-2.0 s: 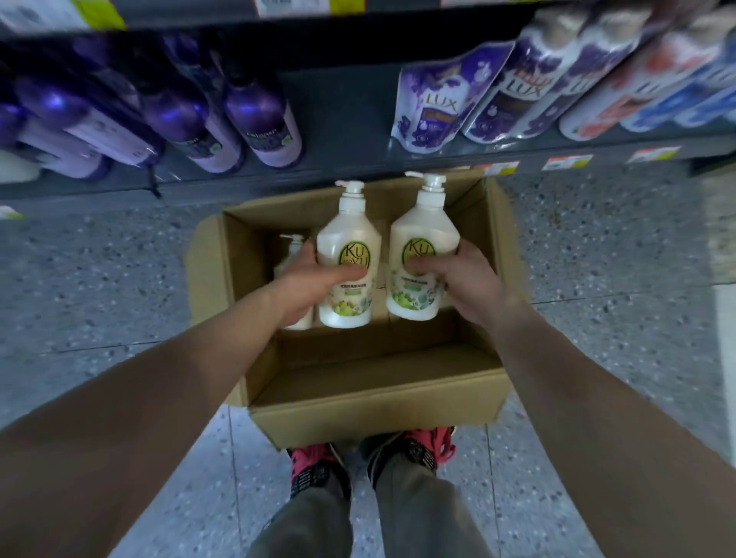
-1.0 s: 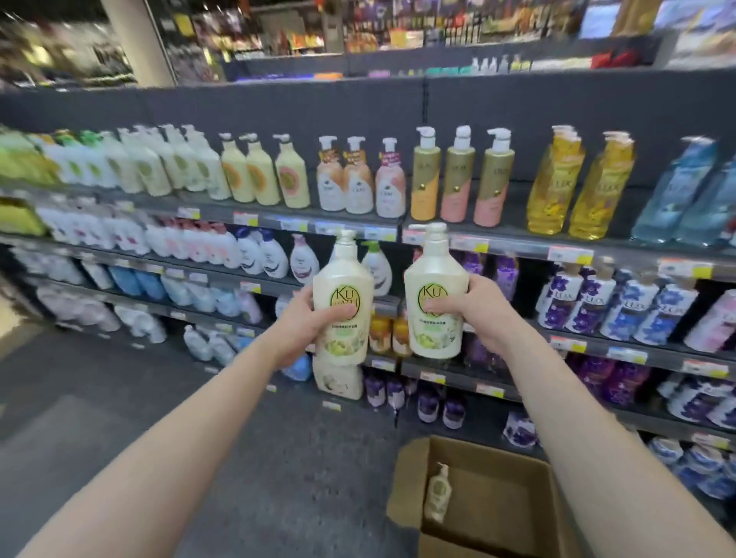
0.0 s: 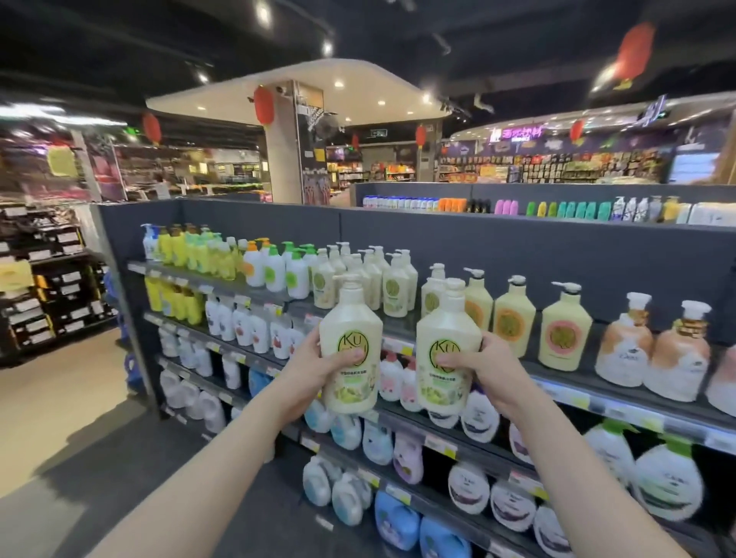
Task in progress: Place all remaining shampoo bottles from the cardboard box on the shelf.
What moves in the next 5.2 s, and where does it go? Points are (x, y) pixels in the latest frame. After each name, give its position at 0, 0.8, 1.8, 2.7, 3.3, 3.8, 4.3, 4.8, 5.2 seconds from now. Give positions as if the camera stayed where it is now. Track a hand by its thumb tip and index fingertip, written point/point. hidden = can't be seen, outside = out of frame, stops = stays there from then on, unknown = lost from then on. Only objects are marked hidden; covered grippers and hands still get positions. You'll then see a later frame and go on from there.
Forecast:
cream KURA pump bottle with green label: (351, 357) (328, 291) (345, 296) (389, 305) (419, 302) (423, 302) (426, 302) (430, 302) (434, 296)
cream KURA pump bottle with green label: (447, 354) (378, 296) stops
cream KURA pump bottle with green label: (435, 295) (435, 295) (435, 295) (435, 295) (435, 295) (435, 295) (435, 295) (435, 280) (436, 276)
left hand: (362, 356)/(354, 332) (335, 296)/(340, 284) (349, 305)/(357, 292) (396, 314)/(403, 298) (426, 310)/(427, 295) (426, 312)/(422, 299) (421, 313)/(423, 296) (425, 311)/(424, 292) (428, 310)/(425, 291)
right hand: (437, 365)/(442, 339) (362, 296)/(385, 288) (377, 302)/(398, 291) (399, 320)/(404, 299) (424, 314)/(431, 295) (427, 312)/(435, 297) (427, 312)/(436, 298) (429, 319)/(442, 310) (431, 318)/(448, 308)

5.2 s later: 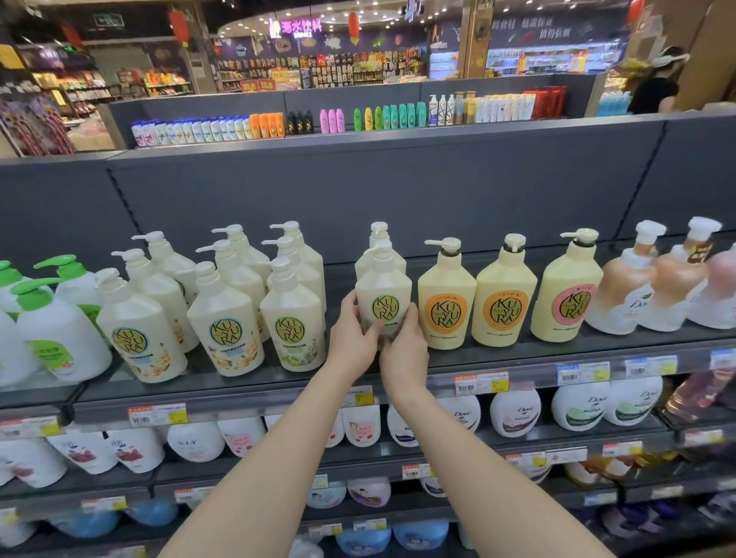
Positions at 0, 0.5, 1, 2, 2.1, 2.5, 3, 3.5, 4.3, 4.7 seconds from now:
cream KURA pump bottle with green label: (383, 297) (383, 286) (382, 280) (380, 271) stops
cream KURA pump bottle with green label: (375, 260) (373, 249) (375, 244) stops
left hand: (379, 322)/(359, 288) (378, 312)/(360, 278) (375, 305)/(357, 272) (461, 471)/(450, 417) (510, 535)/(489, 463) outside outside outside outside outside
right hand: (384, 330)/(404, 305) (386, 315)/(411, 289) (382, 308)/(398, 293) (536, 481)/(533, 444) (603, 553)/(602, 513) outside outside outside outside outside

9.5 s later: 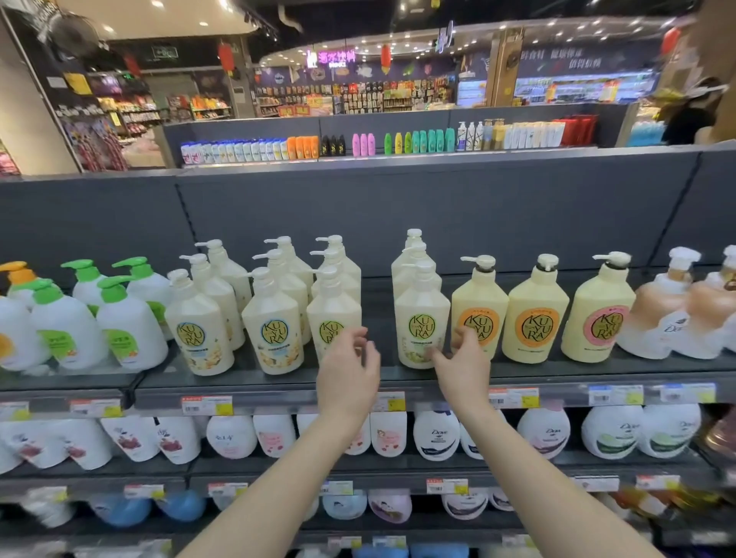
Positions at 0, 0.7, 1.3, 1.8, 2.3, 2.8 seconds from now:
left hand: (368, 341)/(363, 327) (325, 346)/(316, 331) (330, 342)/(316, 328) (395, 352)/(383, 327) (416, 337)/(400, 330) (416, 337)/(396, 329)
right hand: (430, 345)/(449, 328) (339, 350)/(357, 328) (340, 343)/(355, 328) (438, 338)/(463, 333) (432, 336)/(441, 319) (428, 335)/(436, 319)

